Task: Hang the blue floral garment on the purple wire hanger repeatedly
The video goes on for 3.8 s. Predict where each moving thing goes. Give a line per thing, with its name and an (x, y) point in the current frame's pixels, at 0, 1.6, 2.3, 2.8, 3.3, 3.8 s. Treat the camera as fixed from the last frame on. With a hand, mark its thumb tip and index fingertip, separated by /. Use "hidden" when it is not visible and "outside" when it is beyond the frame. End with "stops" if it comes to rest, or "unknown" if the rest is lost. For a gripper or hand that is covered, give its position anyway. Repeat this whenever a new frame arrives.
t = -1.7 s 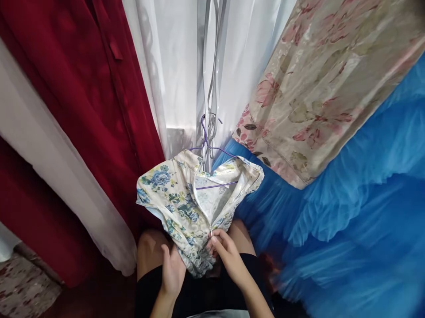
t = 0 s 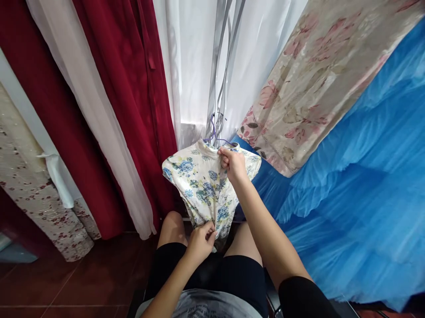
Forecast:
blue floral garment: (209, 190) (209, 190) (220, 233) (237, 229) (233, 184) (218, 188)
left hand: (216, 233)/(215, 236) (166, 168)/(165, 168) (234, 197)/(234, 198) (219, 232)/(212, 235) (213, 179)/(208, 181) (173, 169)/(172, 169)
right hand: (220, 148)/(220, 155) (209, 193)/(212, 200) (225, 214)/(220, 209) (251, 200)/(246, 200) (249, 142)/(250, 143) (240, 150)/(240, 152)

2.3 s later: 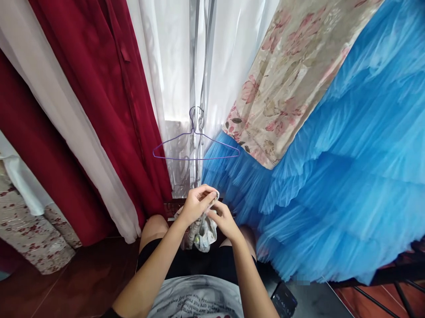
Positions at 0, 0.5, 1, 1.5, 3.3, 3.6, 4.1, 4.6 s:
blue floral garment: (201, 228) (220, 222) (216, 179) (202, 183) (197, 189) (195, 192) (194, 189) (199, 185)
purple wire hanger: (196, 145) (196, 145) (196, 145) (196, 145) (209, 133) (198, 145) (203, 139) (203, 139)
left hand: (214, 191)/(216, 192) (203, 228)/(197, 231) (194, 174)/(189, 177) (156, 167)/(155, 168) unknown
right hand: (206, 209)/(202, 204) (231, 193)/(228, 193) (232, 136)/(233, 137) (222, 145)/(222, 146) (246, 146)/(245, 155) (237, 151)/(237, 158) (209, 201)/(206, 212) (205, 204)/(205, 216)

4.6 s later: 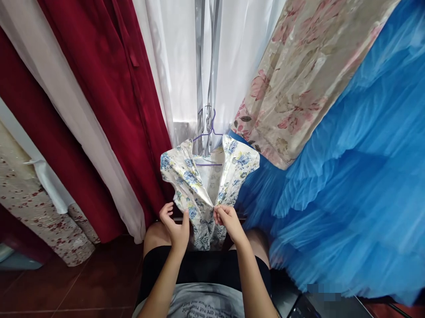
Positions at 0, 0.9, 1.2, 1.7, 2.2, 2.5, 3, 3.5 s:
blue floral garment: (207, 187) (206, 180) (200, 165) (206, 166) (215, 176) (228, 177) (236, 197) (213, 188)
left hand: (188, 210)/(176, 204) (211, 218)/(212, 220) (207, 196)/(209, 198) (202, 135)/(203, 136) (171, 175)/(170, 174) (199, 172)/(200, 174) (232, 196)/(235, 194) (179, 184)/(176, 179)
right hand: (213, 206)/(213, 218) (224, 140)/(219, 147) (218, 147)/(212, 155) (209, 159)/(210, 169) (216, 181)/(216, 191) (240, 184)/(240, 184) (233, 188)/(229, 196) (234, 168)/(231, 162)

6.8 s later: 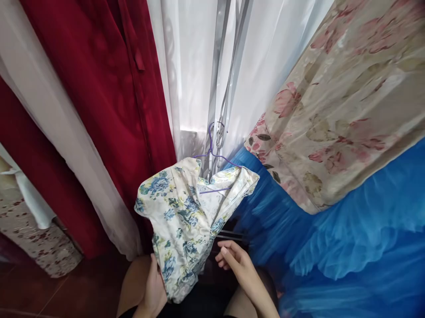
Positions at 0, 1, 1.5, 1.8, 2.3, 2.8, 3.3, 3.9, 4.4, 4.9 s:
blue floral garment: (189, 221) (205, 206) (195, 216) (196, 217) (195, 197) (207, 222) (237, 279) (238, 223) (207, 211) (202, 213)
left hand: (172, 252)/(182, 242) (204, 254)/(206, 254) (196, 218)/(200, 212) (205, 179)/(209, 181) (145, 156)/(149, 160) unknown
right hand: (222, 246)/(217, 248) (209, 214)/(202, 226) (210, 182)/(202, 190) (210, 184)/(205, 198) (199, 206)/(198, 220) (216, 238)/(213, 250) (235, 257)/(233, 251) (263, 174)/(261, 174) (239, 175)/(233, 171) (248, 183)/(243, 180)

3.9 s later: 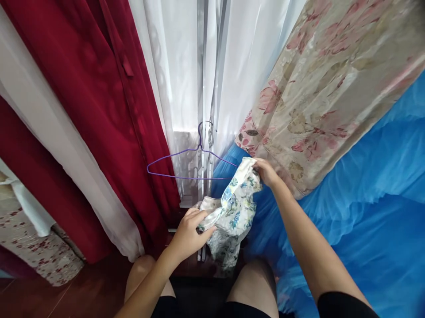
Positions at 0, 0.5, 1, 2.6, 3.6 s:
blue floral garment: (231, 212) (203, 204) (197, 206) (217, 205) (201, 215)
purple wire hanger: (199, 163) (199, 163) (199, 163) (235, 150) (209, 168)
left hand: (212, 225)/(210, 222) (159, 198)/(160, 194) (166, 160)/(159, 149) unknown
right hand: (251, 166)/(251, 166) (229, 169)/(225, 166) (238, 175)/(234, 173) (289, 181)/(285, 191) (203, 237)/(206, 254)

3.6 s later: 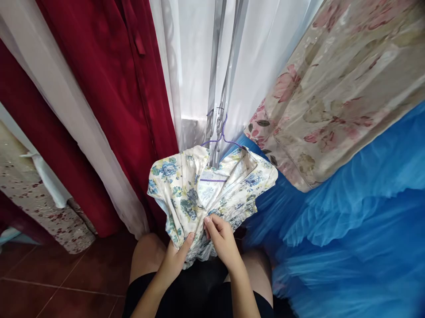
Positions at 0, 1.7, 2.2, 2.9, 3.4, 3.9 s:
blue floral garment: (206, 199) (210, 179) (214, 187) (224, 195) (244, 234) (234, 226)
left hand: (193, 233)/(191, 218) (183, 137)/(186, 141) (155, 151)/(158, 154) (195, 181)/(199, 180) (255, 214)/(261, 217) (197, 216)/(190, 214)
right hand: (207, 218)/(209, 234) (213, 178)/(212, 190) (213, 201)/(212, 214) (224, 211)/(225, 214) (256, 216)/(234, 219) (275, 202)/(258, 212)

